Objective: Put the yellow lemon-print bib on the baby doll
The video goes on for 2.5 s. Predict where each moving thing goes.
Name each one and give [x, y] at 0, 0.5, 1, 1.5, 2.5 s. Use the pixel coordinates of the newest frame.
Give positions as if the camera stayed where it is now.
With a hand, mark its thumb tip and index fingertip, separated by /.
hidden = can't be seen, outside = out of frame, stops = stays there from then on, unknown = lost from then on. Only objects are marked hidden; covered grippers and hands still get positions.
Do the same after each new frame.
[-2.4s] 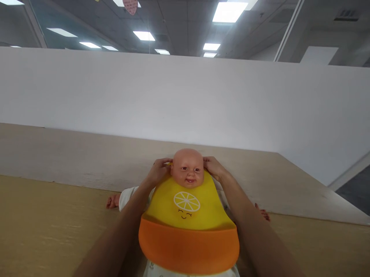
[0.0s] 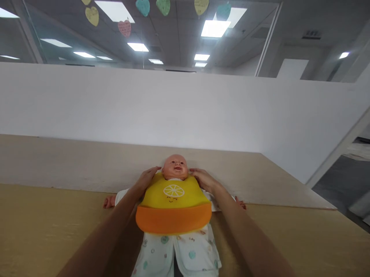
yellow lemon-print bib: [173, 202] [173, 200] [178, 191] [177, 194] [176, 194]
left hand: [161, 168]/[163, 169] [158, 183]/[158, 185] [160, 182]/[161, 181] [156, 184]/[160, 183] [151, 210]/[149, 195]
right hand: [190, 176]/[188, 173] [196, 191]/[194, 185] [197, 185]/[195, 182] [197, 186]/[193, 186] [198, 216]/[195, 200]

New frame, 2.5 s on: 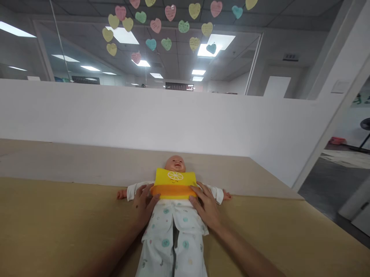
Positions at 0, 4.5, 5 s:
right hand: [192, 198]/[190, 188] outside/[212, 270] outside/[211, 270]

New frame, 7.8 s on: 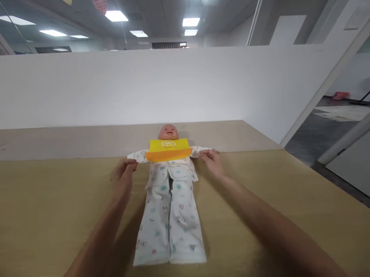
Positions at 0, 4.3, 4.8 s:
yellow lemon-print bib: [169, 149] hidden [169, 247]
baby doll in white pajamas: [170, 171] hidden outside

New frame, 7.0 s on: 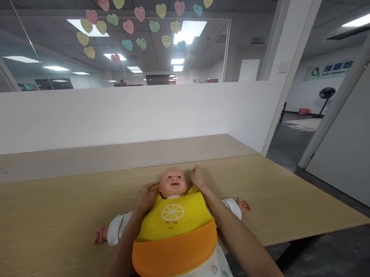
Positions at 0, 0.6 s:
left hand: [157, 189]/[160, 184] [157, 194]/[155, 177]

